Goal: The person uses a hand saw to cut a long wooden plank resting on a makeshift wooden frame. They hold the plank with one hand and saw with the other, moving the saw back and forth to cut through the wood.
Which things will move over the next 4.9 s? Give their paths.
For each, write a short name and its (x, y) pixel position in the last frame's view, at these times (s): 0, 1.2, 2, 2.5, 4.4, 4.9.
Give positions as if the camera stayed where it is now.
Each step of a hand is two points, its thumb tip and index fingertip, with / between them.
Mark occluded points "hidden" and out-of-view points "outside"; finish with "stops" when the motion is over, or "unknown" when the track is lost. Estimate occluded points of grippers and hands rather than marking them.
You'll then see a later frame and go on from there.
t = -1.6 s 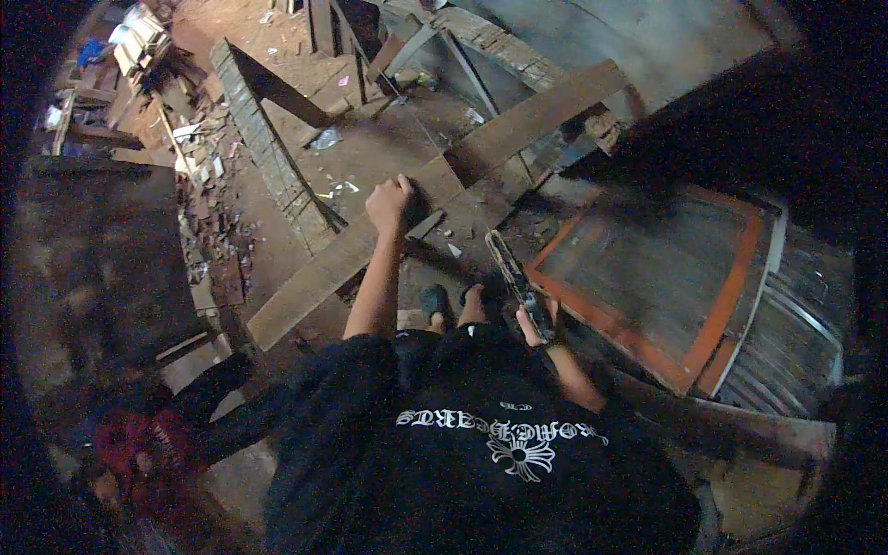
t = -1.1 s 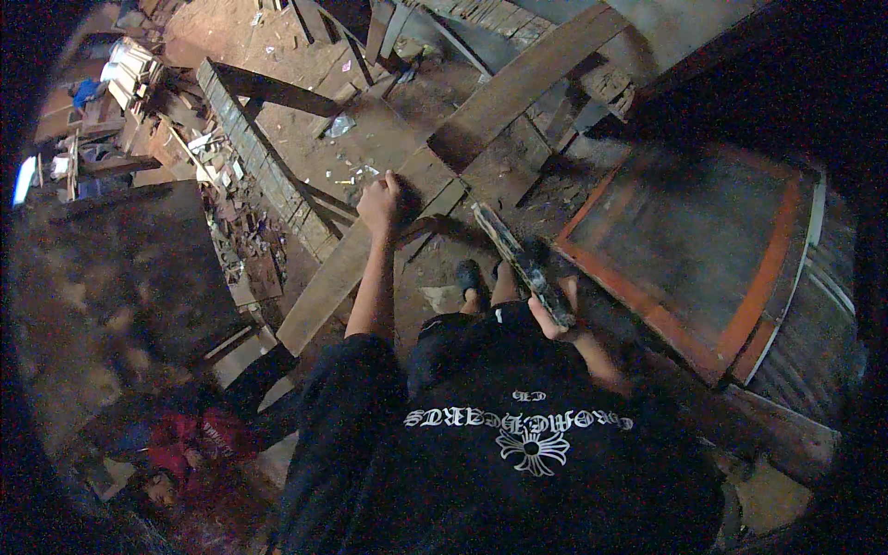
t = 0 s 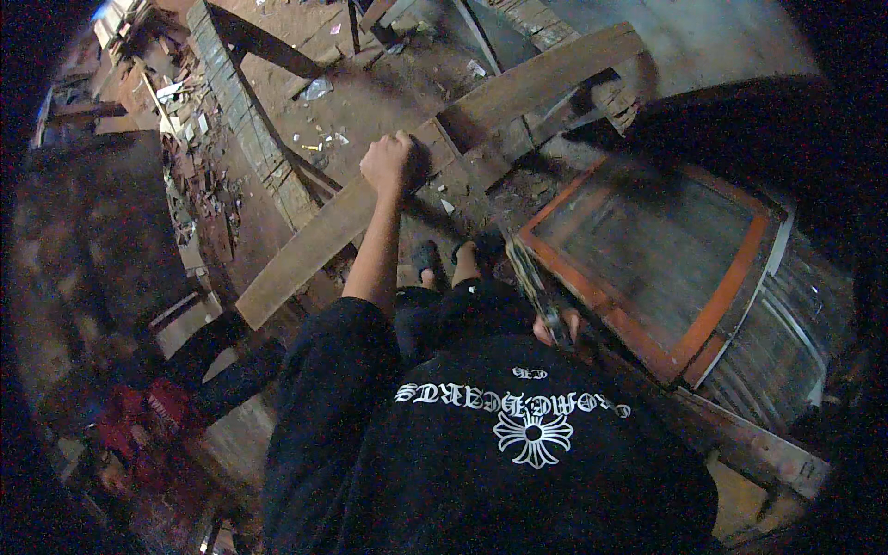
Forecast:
hand saw with worn black handle: (502, 230) (486, 218) (474, 184) (474, 203) (499, 242) (545, 185)
left hand: (398, 135)/(392, 150) (400, 134)/(395, 151) (400, 135)/(392, 151) (394, 131)/(388, 148) (381, 129)/(369, 144) (385, 123)/(380, 132)
right hand: (531, 326)/(534, 311) (522, 306)/(527, 297) (505, 272)/(508, 261) (521, 298)/(521, 284) (572, 340)/(572, 330) (657, 338)/(659, 326)

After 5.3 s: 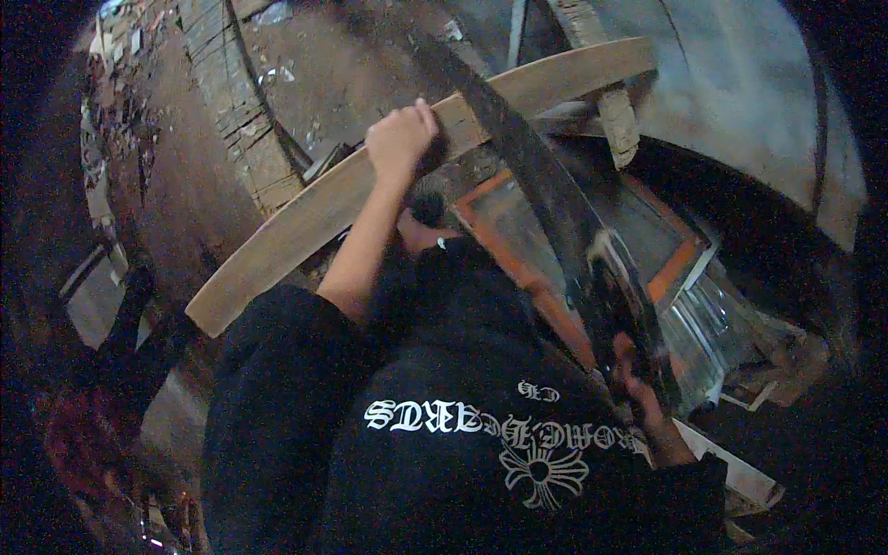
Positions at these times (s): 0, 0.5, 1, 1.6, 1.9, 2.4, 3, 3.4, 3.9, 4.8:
hand saw with worn black handle: (562, 215) (528, 158) (486, 91) (519, 146) (560, 223) (508, 128) (519, 151) (546, 173) (498, 127) (507, 131)
left hand: (422, 104)/(411, 130) (422, 104)/(418, 130) (424, 106)/(420, 130) (433, 120)/(428, 138) (432, 120)/(427, 137) (435, 117)/(428, 134) (439, 117)/(431, 131) (435, 119)/(429, 136) (434, 119)/(429, 134) (434, 115)/(426, 129)
right hand: (607, 360)/(614, 351) (575, 280)/(576, 280) (529, 150)/(531, 159) (588, 294)/(586, 292) (616, 386)/(616, 384) (557, 238)/(556, 238) (618, 285)/(612, 284) (650, 311)/(650, 296) (577, 202)/(577, 208) (538, 218)/(537, 218)

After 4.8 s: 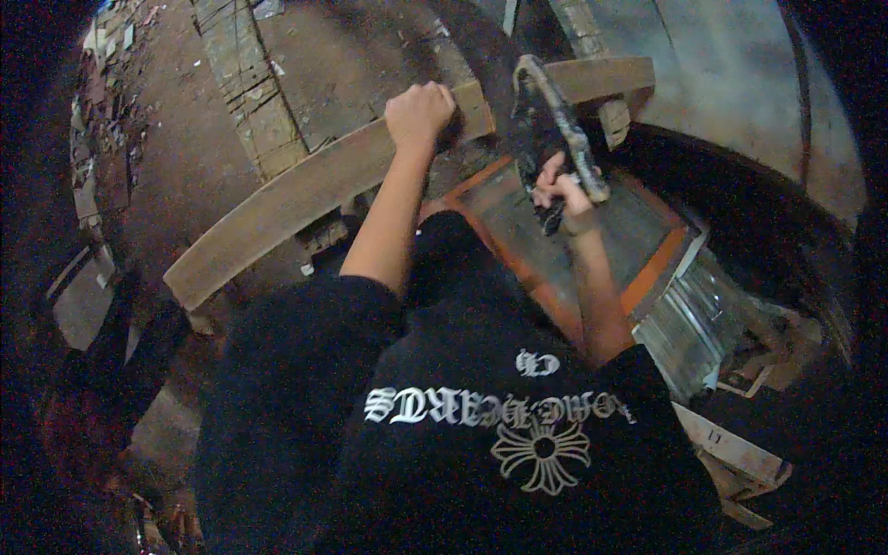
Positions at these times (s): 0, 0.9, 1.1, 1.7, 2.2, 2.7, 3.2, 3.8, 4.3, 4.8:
hand saw with worn black handle: (511, 90) (499, 77) (512, 76) (541, 208) (511, 101) (531, 117) (542, 142) (537, 209) (523, 93) (550, 173)
right hand: (547, 175)/(546, 175) (550, 148)/(548, 153) (545, 130)/(542, 130) (582, 333)/(579, 330) (532, 224)/(535, 214) (556, 217)/(556, 211) (562, 252)/(561, 244) (582, 334)/(580, 333) (551, 155)/(554, 168) (579, 299)/(579, 291)

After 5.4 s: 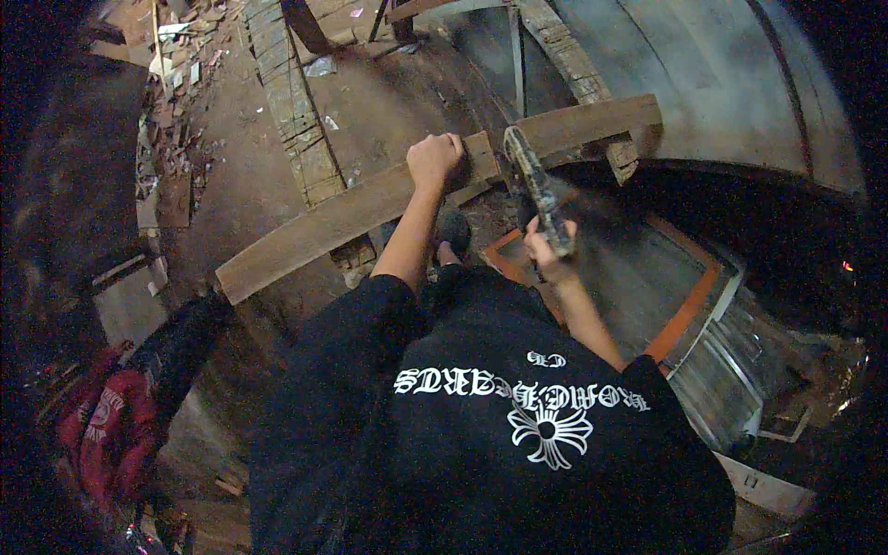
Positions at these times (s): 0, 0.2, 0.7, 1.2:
hand saw with worn black handle: (512, 155) (524, 150) (512, 102) (336, 156)
left hand: (452, 135)/(442, 149) (447, 134)/(438, 145) (315, 197)/(329, 192) (317, 309)/(330, 302)
right hand: (529, 231)/(537, 226) (555, 214)/(554, 219) (549, 217)/(538, 202) (412, 198)/(408, 192)

